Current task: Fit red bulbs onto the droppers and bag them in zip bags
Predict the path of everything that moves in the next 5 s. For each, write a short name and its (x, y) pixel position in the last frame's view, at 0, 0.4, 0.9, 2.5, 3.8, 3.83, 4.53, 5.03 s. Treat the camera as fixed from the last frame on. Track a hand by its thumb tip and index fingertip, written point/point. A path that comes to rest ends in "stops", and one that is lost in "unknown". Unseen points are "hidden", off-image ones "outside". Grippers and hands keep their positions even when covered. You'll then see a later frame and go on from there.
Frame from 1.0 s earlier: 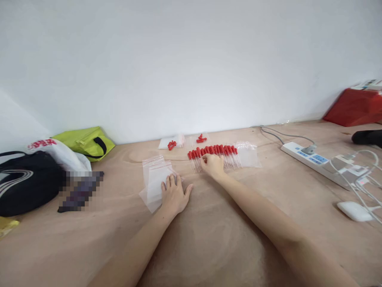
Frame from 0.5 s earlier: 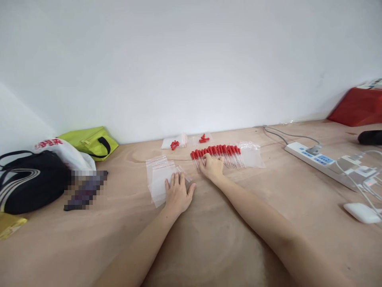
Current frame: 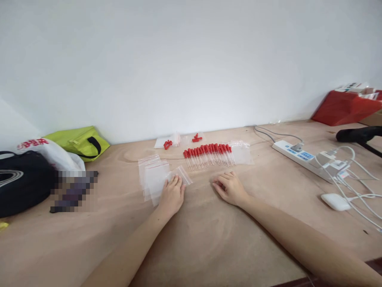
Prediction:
clear zip bag: (175, 180) (185, 192) (186, 192) (198, 192) stops
dropper with red bulb: hidden hidden hidden hidden (207, 184) (207, 185) (197, 192) (197, 192)
left hand: (185, 185)/(182, 178) (209, 203)/(202, 188) (209, 203)/(202, 187) (194, 200)/(194, 186) (191, 203)/(194, 188) (191, 203)/(194, 188) (188, 200)/(191, 194) (189, 201)/(195, 195)
right hand: (215, 185)/(214, 185) (209, 192)/(207, 186) (210, 203)/(205, 189) (210, 153)/(208, 150) (213, 185)/(214, 182) (212, 186)/(213, 182) (209, 155)/(209, 152) (215, 153)/(219, 140)

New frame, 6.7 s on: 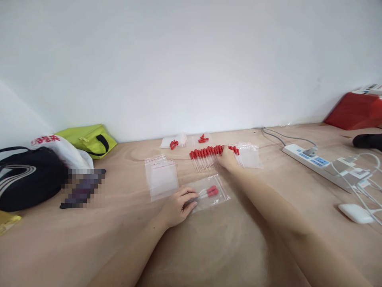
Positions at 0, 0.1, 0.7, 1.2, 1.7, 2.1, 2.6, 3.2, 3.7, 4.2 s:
dropper with red bulb: hidden (220, 152) (239, 167) (228, 174) (209, 188) (207, 188) hidden hidden hidden hidden
dropper with red bulb: hidden hidden hidden hidden hidden hidden (228, 149) (235, 168) (219, 178) (208, 186)
left hand: (195, 202)/(200, 198) (195, 203)/(201, 198) (197, 202)/(204, 196) (196, 202)/(202, 193) (197, 201)/(201, 191) (196, 202)/(204, 196) (195, 202)/(203, 195) (196, 201)/(202, 192) stops
right hand: (221, 156)/(221, 150) (220, 156)/(221, 150) (235, 169)/(244, 155) (228, 171)/(233, 170) (218, 185)/(218, 182) (228, 160)/(228, 158) (227, 152)/(231, 144) (232, 166)/(240, 159) (221, 177)/(224, 174) (217, 178)/(215, 182)

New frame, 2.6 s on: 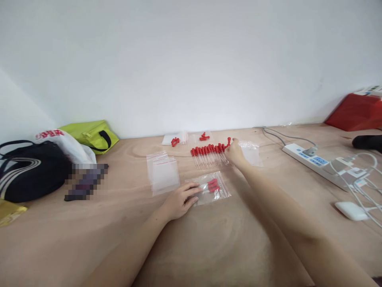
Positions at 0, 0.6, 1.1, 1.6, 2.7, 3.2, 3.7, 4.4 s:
dropper with red bulb: (228, 147) (234, 165) (219, 175) (208, 182) (205, 181) (205, 181) (205, 181) hidden
dropper with red bulb: hidden hidden hidden hidden (234, 163) (231, 168) (230, 171) (207, 184)
right hand: (227, 150)/(231, 142) (232, 164)/(240, 157) (221, 174)/(224, 171) (217, 175)/(215, 179) (230, 165)/(239, 149) (227, 169)/(235, 158) (228, 170)/(235, 166) (217, 183)/(217, 185)

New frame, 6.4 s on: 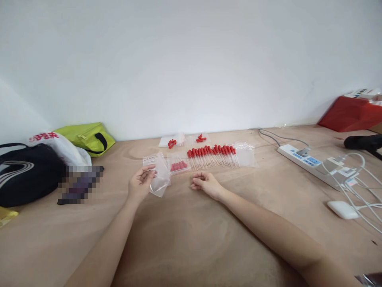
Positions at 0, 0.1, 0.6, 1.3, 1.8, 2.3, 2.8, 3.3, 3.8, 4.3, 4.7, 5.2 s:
clear zip bag: (160, 175) (168, 183) (204, 188) stops
dropper with red bulb: hidden hidden hidden hidden (222, 156) (228, 171) (221, 175) (204, 188) (205, 187) (203, 186) (203, 186) (200, 188)
left hand: (155, 172)/(154, 167) (167, 176)/(167, 171) (194, 194)/(198, 185) (194, 202)/(201, 196) (193, 202)/(201, 196) (194, 202)/(201, 195) (194, 201)/(198, 185) (194, 200)/(198, 184) (193, 196)/(197, 188) (191, 190)/(191, 192) (189, 195)/(191, 186) (190, 194)/(191, 186)
right hand: (191, 180)/(194, 178) (199, 182)/(201, 178) (210, 187)/(215, 175) (215, 157)/(213, 154) (218, 162)/(222, 148) (223, 171)/(231, 160) (223, 172)/(224, 170) (211, 188)/(215, 184) (209, 191)/(213, 183) (214, 187)/(215, 180) (214, 185)/(214, 185) (211, 185)/(209, 186)

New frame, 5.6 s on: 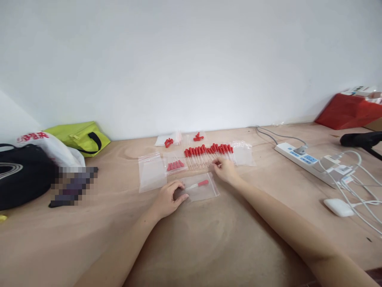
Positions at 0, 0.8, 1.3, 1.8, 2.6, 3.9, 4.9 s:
dropper with red bulb: hidden (218, 154) (229, 165) (211, 175) (200, 189) (198, 192) hidden
dropper with red bulb: hidden hidden hidden hidden hidden (226, 165) (201, 186)
left hand: (186, 195)/(185, 191) (186, 196)/(189, 191) (186, 196)/(192, 189) (187, 196)/(191, 185) (187, 196)/(190, 185) (186, 196)/(191, 189) (187, 197)/(186, 189)
right hand: (214, 166)/(211, 166) (213, 161)/(214, 151) (223, 166)/(236, 155) (216, 171)/(218, 170) (207, 183)/(206, 186) (223, 167)/(233, 152) (208, 179)/(210, 182)

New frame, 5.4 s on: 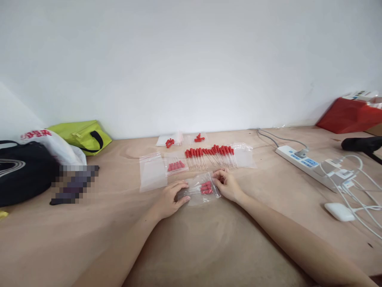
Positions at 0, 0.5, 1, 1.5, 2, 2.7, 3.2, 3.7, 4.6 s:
dropper with red bulb: hidden hidden (212, 154) (231, 168) (213, 176) (200, 184) stops
right hand: (215, 179)/(212, 179) (206, 161)/(207, 155) (210, 157)/(211, 152) (229, 166)/(236, 158) (219, 170)/(220, 169) (209, 178)/(207, 181) (205, 162)/(205, 161) (208, 161)/(208, 158) (222, 170)/(234, 159)

